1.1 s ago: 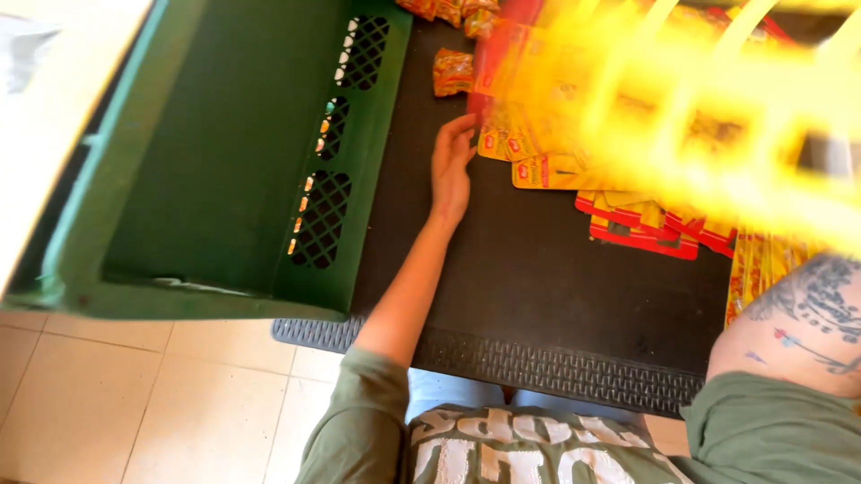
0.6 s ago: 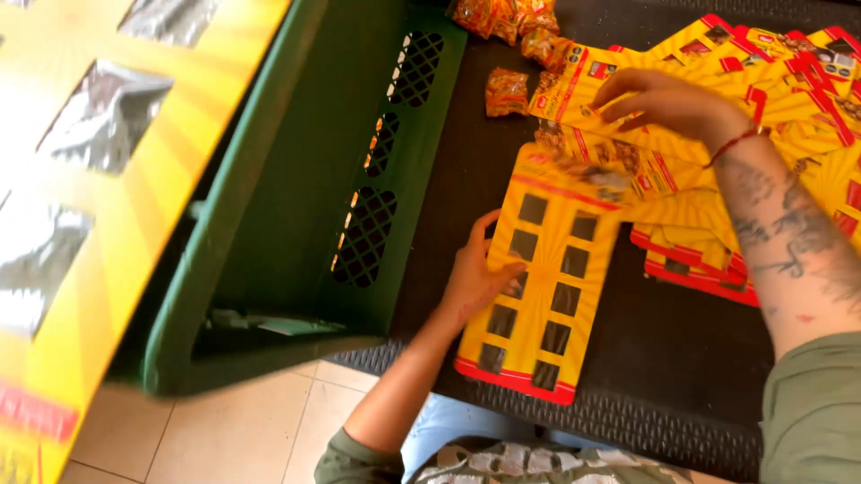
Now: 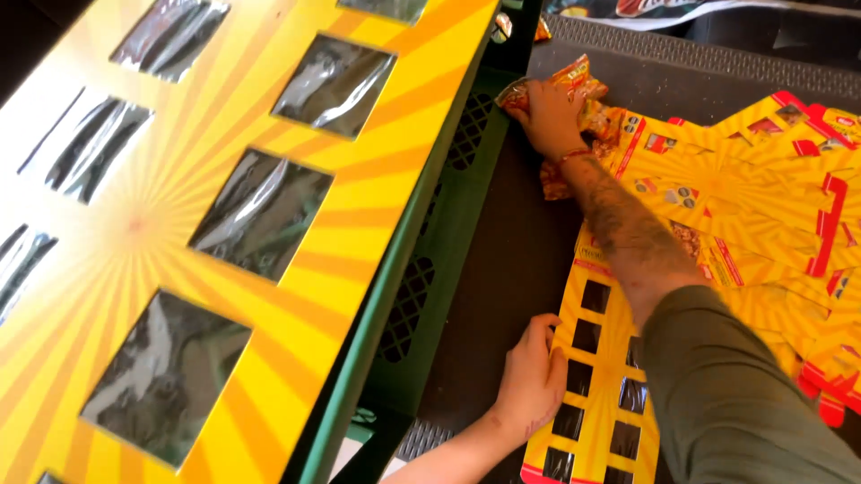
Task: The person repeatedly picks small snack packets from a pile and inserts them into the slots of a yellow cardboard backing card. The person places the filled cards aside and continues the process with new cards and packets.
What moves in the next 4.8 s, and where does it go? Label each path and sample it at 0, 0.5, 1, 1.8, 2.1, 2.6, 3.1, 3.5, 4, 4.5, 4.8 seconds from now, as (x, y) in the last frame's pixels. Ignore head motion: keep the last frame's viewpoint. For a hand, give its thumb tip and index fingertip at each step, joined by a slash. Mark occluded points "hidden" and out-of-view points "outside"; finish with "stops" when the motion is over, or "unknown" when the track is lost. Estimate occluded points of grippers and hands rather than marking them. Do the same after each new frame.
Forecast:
orange peanut snack packet: (522, 94) (593, 324) outside (590, 470) (582, 480) stops
orange peanut snack packet: (557, 180) (557, 180) (575, 203) (601, 237) (569, 172) outside outside outside (581, 422) (585, 418) (585, 436)
orange peanut snack packet: hidden hidden hidden hidden hidden hidden hidden hidden (623, 242) (686, 89) (650, 244)
left hand: (553, 347)/(557, 326) (575, 366)/(542, 307) outside outside outside outside/(516, 458) outside (581, 481)/(571, 469) outside/(637, 450) outside/(637, 447) (607, 382)/(594, 334)
right hand: (508, 108)/(528, 96) (586, 360)/(596, 318) outside (582, 242)/(597, 222) (566, 173)/(578, 174) (621, 482)/outside (657, 469)/(676, 457) (593, 476)/(607, 450) (606, 241)/(615, 236) (658, 96)/(688, 97) (638, 266)/(688, 233)

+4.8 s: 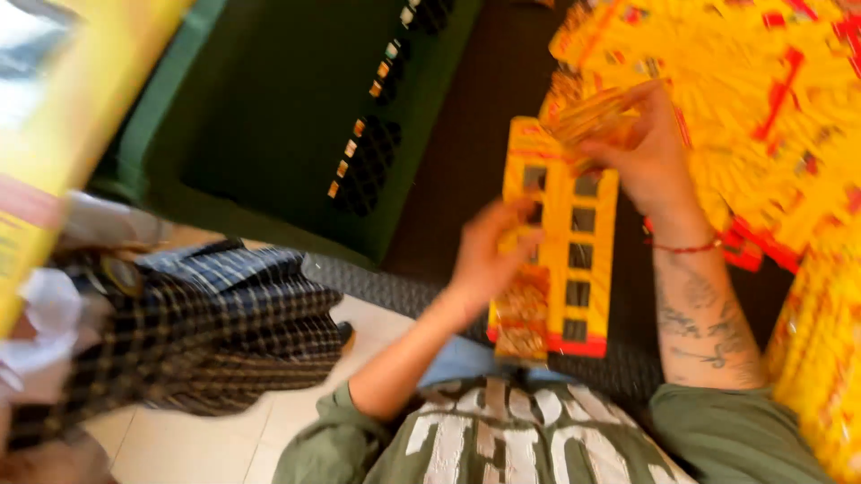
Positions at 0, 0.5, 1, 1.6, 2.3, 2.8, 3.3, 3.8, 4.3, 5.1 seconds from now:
orange peanut snack packet: (592, 118) (554, 259) (529, 264) stops
orange peanut snack packet: hidden hidden hidden hidden outside (558, 146) (538, 216) (533, 201) (549, 212) (549, 212)
orange peanut snack packet: outside outside outside outside outside hidden hidden hidden (698, 211) (662, 211)
left hand: (541, 238)/(535, 201) (533, 254)/(532, 248) (520, 228)/(512, 223) (580, 191)/(577, 142) (575, 177)/(570, 138) (569, 174)/(557, 147) (537, 242)/(511, 207) (528, 282)/(537, 264) (558, 251)/(580, 241) (561, 336)/(577, 329)
right hand: (581, 142)/(626, 106) (578, 268)/(599, 244) (544, 239)/(560, 214) outside outside (566, 150)/(574, 134) (552, 194)/(553, 192) (506, 31)/(515, 9) (685, 199)/(701, 188) (667, 212)/(681, 206)

